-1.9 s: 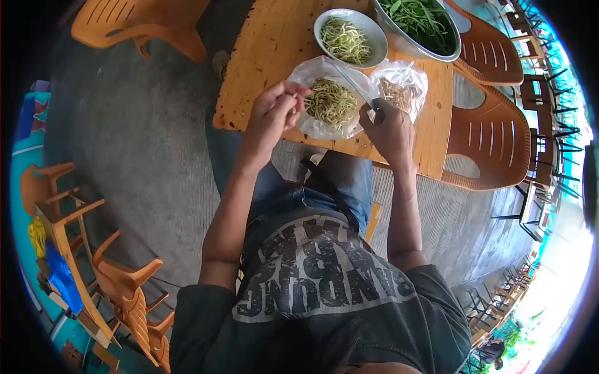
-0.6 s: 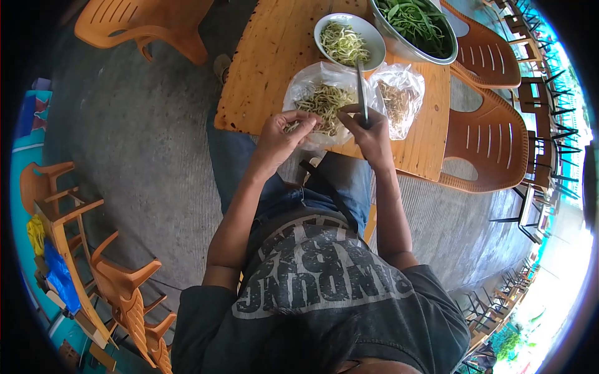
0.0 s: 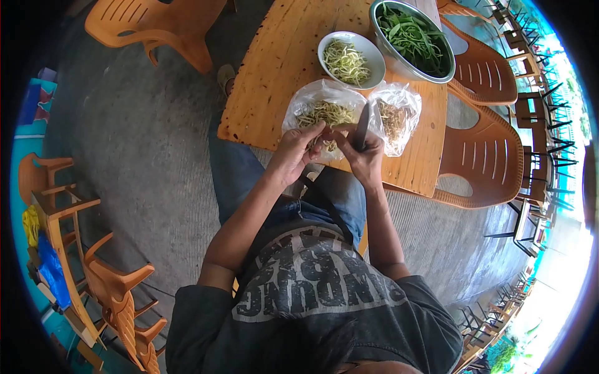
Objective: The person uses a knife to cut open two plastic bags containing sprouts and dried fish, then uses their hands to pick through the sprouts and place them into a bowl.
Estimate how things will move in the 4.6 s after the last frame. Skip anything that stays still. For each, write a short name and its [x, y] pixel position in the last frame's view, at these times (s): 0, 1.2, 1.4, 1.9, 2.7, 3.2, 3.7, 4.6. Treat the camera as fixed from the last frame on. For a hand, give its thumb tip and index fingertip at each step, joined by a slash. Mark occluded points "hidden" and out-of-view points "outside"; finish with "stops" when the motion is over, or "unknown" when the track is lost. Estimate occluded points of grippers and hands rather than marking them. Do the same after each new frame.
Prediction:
black-handled kitchen knife: [361, 131] [344, 121] [348, 111] [322, 133] [361, 118] [362, 115] [324, 117] [373, 111]
small handful of bean sprouts: [318, 142] [307, 130] [299, 133] [291, 151] [309, 128] [303, 124] [311, 133] [289, 120]
left hand: [323, 124]/[332, 130] [322, 127]/[327, 126] [300, 121]/[308, 121] [293, 135]/[302, 143] [330, 125]/[331, 121] [323, 120]/[324, 119] [321, 116]/[323, 113] [295, 103]/[300, 101]
right hand: [337, 138]/[335, 128] [342, 127]/[342, 118] [347, 132]/[354, 128] [328, 147]/[338, 145] [342, 129]/[338, 129] [344, 124]/[337, 125] [333, 133]/[331, 118] [354, 125]/[358, 117]

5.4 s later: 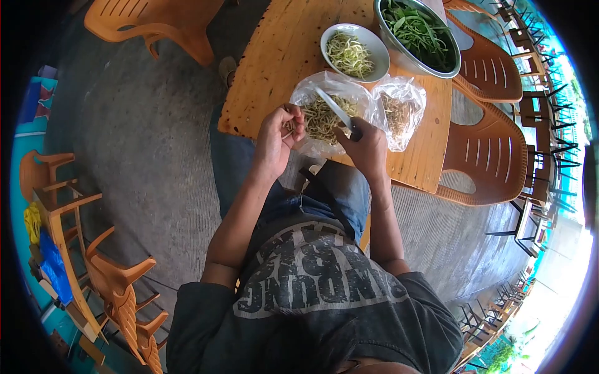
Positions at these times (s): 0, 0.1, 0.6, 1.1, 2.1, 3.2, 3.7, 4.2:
black-handled kitchen knife: [341, 113] [334, 117] [361, 110] [373, 114] [328, 116] [418, 125] [397, 126] [345, 113]
small handful of bean sprouts: [289, 126] [291, 125] [299, 126] [313, 126] [283, 128] [287, 120] [314, 122] [314, 124]
left hand: [291, 113]/[295, 116] [292, 110]/[296, 116] [304, 107]/[311, 118] [331, 122]/[334, 126] [281, 107]/[292, 116] [307, 115]/[309, 116] [320, 124]/[317, 120] [326, 121]/[322, 117]
right hand: [337, 131]/[350, 129] [334, 133]/[346, 129] [347, 122]/[342, 123] [351, 119]/[347, 117] [332, 133]/[342, 128] [405, 122]/[408, 118] [387, 120]/[386, 117] [333, 126]/[336, 117]

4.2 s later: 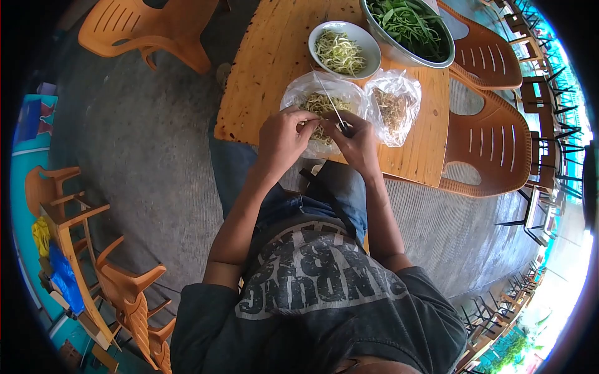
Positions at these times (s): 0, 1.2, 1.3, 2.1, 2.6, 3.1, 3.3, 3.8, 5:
black-handled kitchen knife: [336, 112] [406, 112] [406, 115] [380, 113] [341, 121] [340, 122] [339, 122] [363, 116] [345, 113]
small handful of bean sprouts: [305, 125] [305, 122] [305, 122] [313, 127] [315, 123] [314, 122] [312, 122] [306, 122] [294, 131]
left hand: [317, 121]/[313, 117] [330, 123]/[329, 121] [331, 124]/[330, 121] [334, 131]/[330, 127] [334, 127]/[331, 122] [332, 124]/[329, 122] [331, 124]/[328, 121] [329, 125]/[325, 124] [308, 116]/[314, 112]
right hand: [325, 126]/[328, 116] [389, 121]/[392, 122] [381, 122]/[381, 124] [358, 125]/[354, 126] [355, 131]/[344, 118] [351, 131]/[340, 119] [349, 132]/[340, 119] [367, 122]/[361, 112] [325, 133]/[326, 123]

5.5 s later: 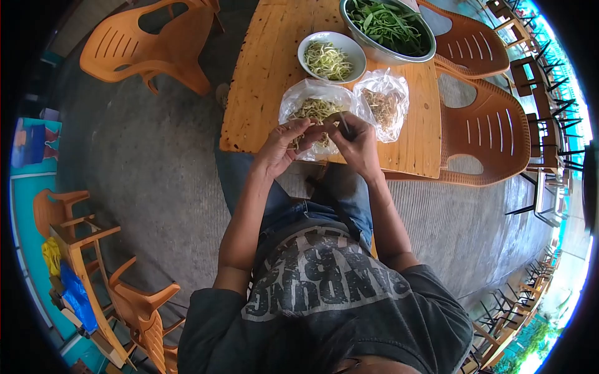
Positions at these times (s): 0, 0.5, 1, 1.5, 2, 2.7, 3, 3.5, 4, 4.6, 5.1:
black-handled kitchen knife: [344, 124] [400, 115] [335, 106] [348, 113] [360, 107] [372, 101] [378, 101] [325, 123] [320, 118] [396, 104] [316, 108]
small handful of bean sprouts: [298, 140] [290, 133] [292, 136] [307, 130] [315, 126] [311, 115] [310, 118] [306, 129] [305, 130] [279, 133] [285, 136]
left hand: [304, 122]/[312, 122] [290, 114]/[300, 111] [289, 116]/[299, 115] [310, 114]/[317, 114] [318, 109]/[323, 109] [323, 109]/[324, 103] [326, 117]/[327, 111] [321, 128]/[323, 124] [321, 130]/[321, 128] [280, 122]/[293, 116] [285, 118]/[295, 121]
right hand: [328, 126]/[331, 124] [390, 120]/[399, 112] [339, 120]/[347, 117] [335, 116]/[339, 116] [336, 117]/[340, 116] [356, 115]/[354, 105] [391, 104]/[377, 95] [334, 128]/[325, 114] [330, 131]/[326, 118] [390, 115]/[392, 113] [328, 122]/[329, 111]

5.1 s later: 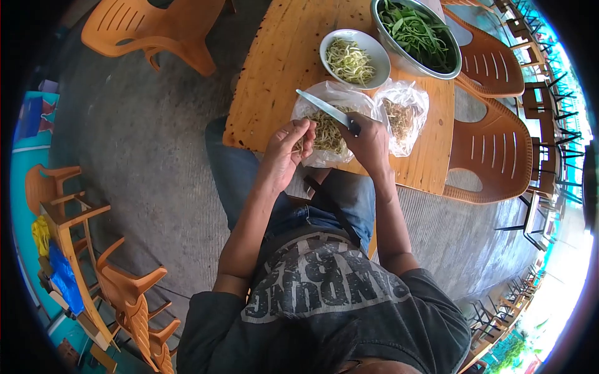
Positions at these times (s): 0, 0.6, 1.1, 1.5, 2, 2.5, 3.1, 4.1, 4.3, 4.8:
black-handled kitchen knife: [333, 112] [382, 111] [370, 121] [362, 127] [369, 137] [411, 126] [380, 121] [386, 122] [408, 127] [393, 132]
small handful of bean sprouts: [300, 143] [314, 140] [322, 132] [340, 133] [343, 144] [302, 145] [318, 144] [337, 139] [340, 134] [364, 132]
left hand: [303, 123]/[312, 127] [322, 124]/[328, 121] [337, 124]/[339, 121] [359, 132]/[358, 131] [361, 147]/[362, 146] [300, 129]/[313, 130] [323, 124]/[332, 125] [351, 134]/[354, 135] [360, 131]/[362, 128] [384, 137]/[383, 136]
right hand: [344, 129]/[347, 118] [361, 116]/[358, 116] [375, 130]/[364, 116] [373, 139]/[364, 125] [375, 139]/[368, 128] [398, 127]/[401, 126] [364, 120]/[364, 119] [364, 129]/[354, 124] [400, 128]/[392, 113] [401, 147]/[393, 129]

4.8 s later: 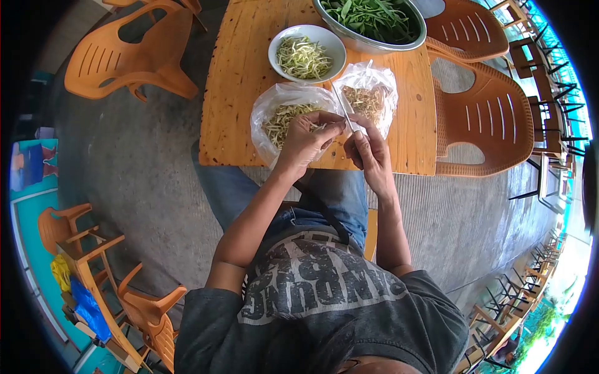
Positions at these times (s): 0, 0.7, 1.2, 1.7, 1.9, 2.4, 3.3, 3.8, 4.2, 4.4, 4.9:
black-handled kitchen knife: [347, 120] [386, 119] [312, 128] [311, 128] [311, 127] [307, 127] [328, 139] [348, 126] [347, 125] [363, 127] [364, 130]
small handful of bean sprouts: [319, 127] [319, 197] [271, 163] [273, 165] [275, 165] [277, 166] [288, 162] [304, 150] [306, 144] [309, 136] [327, 127]
left hand: [341, 127]/[342, 126] [327, 181]/[339, 184] [271, 147]/[285, 138] [274, 145]/[284, 145] [277, 146]/[286, 146] [281, 147]/[289, 147] [291, 142]/[302, 142] [310, 136]/[318, 135] [322, 138]/[323, 141] [328, 130]/[328, 132] [349, 124]/[345, 125]
right hand: [358, 134]/[349, 117] [374, 122]/[382, 112] [319, 144]/[324, 135] [315, 144]/[325, 138] [314, 146]/[326, 140] [312, 140]/[320, 132] [313, 151]/[305, 145] [324, 142]/[325, 136] [329, 143]/[329, 131] [365, 130]/[347, 118] [378, 132]/[358, 120]

